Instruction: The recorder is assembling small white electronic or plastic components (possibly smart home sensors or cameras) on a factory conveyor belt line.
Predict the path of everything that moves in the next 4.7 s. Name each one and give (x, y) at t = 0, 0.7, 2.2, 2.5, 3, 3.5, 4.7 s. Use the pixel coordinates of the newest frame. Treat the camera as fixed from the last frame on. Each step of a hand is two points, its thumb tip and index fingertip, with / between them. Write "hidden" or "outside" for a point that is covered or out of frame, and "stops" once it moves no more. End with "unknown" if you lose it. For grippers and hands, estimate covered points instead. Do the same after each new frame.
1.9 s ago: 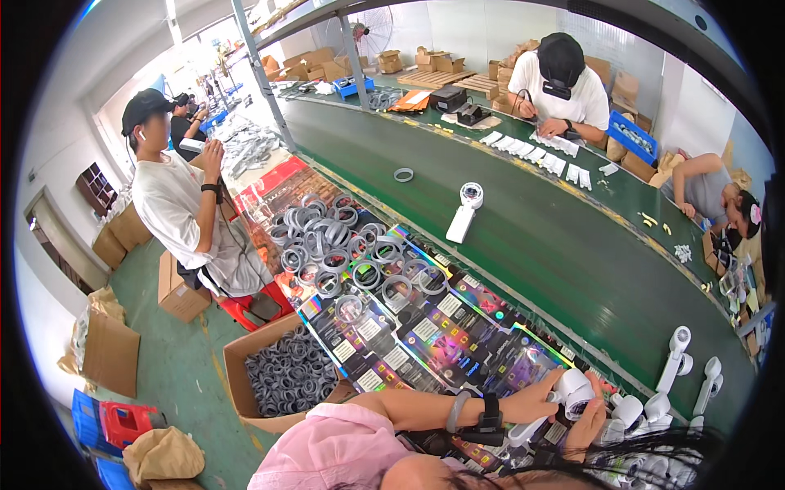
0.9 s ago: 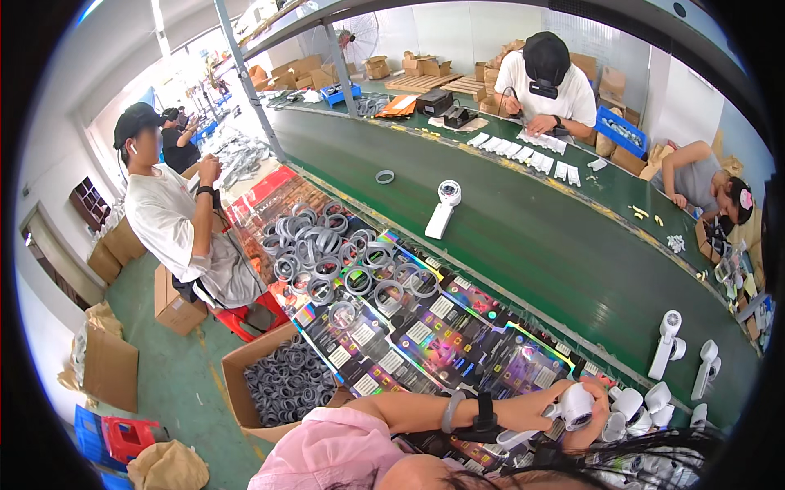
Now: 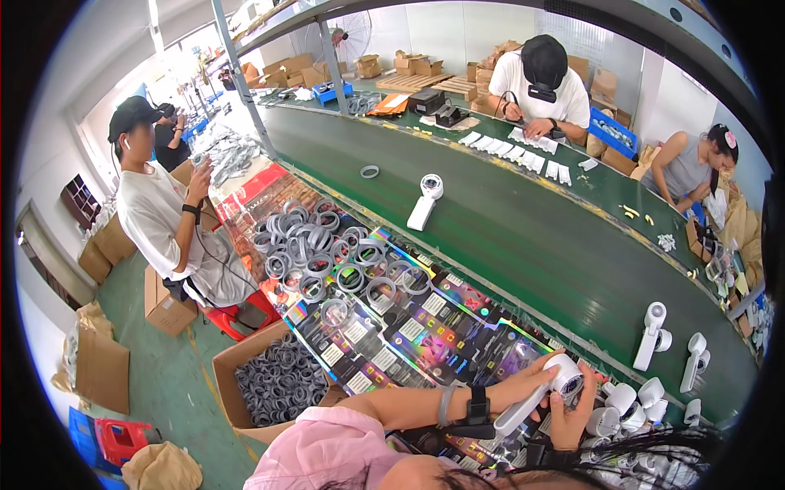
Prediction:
white handheld fan: (540, 393) (533, 398) (537, 399) (550, 395) (576, 332) (524, 244) (501, 237)
white handheld fan body: (649, 334) (649, 334) (649, 334) (649, 334) (649, 334) (649, 334) (641, 396)
white cylindrical fan head cover: (662, 341) (662, 341) (662, 341) (662, 341) (662, 341) (662, 341) (660, 395)
left hand: (556, 365)/(562, 355) (547, 363)/(552, 388) (550, 366)/(550, 401) (549, 377)/(553, 397) (536, 322)/(541, 332) (498, 238)/(486, 228) (552, 365)/(555, 357)
right hand: (555, 396)/(582, 367) (546, 398)/(570, 367) (560, 394)/(565, 367) (564, 389)/(576, 368) (575, 380)/(588, 367) (564, 375)/(570, 369) (577, 374)/(604, 357)

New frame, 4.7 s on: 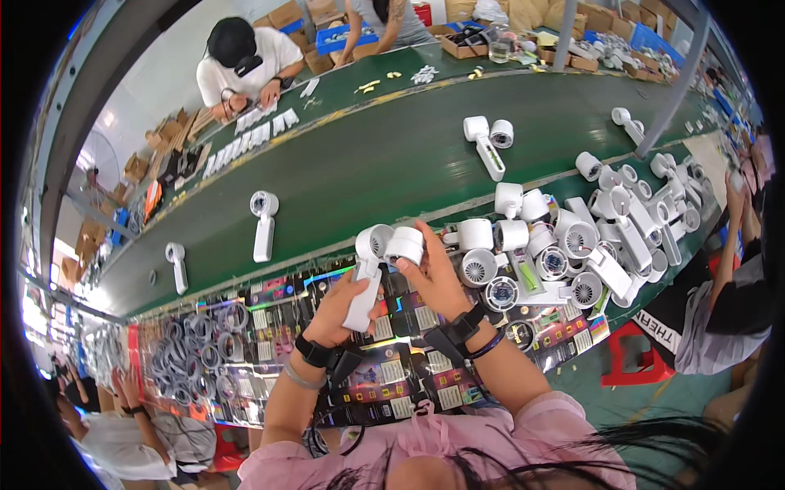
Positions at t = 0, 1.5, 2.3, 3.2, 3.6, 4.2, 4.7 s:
white handheld fan body: (367, 276) (374, 312) (369, 316) stops
white cylindrical fan head cover: (406, 246) (399, 284) (393, 282) (391, 284) stops
left hand: (366, 280)/(373, 266) (397, 343)/(391, 287) (390, 337)/(391, 287) (386, 334)/(398, 293) (386, 331)/(396, 294) (390, 333)/(391, 291) (393, 334)/(389, 290)
right hand: (399, 262)/(417, 223) (417, 261)/(403, 244) (402, 275)/(395, 253) (398, 303)/(387, 267) (396, 298)/(387, 263) (405, 299)/(386, 265) (405, 299)/(386, 266)

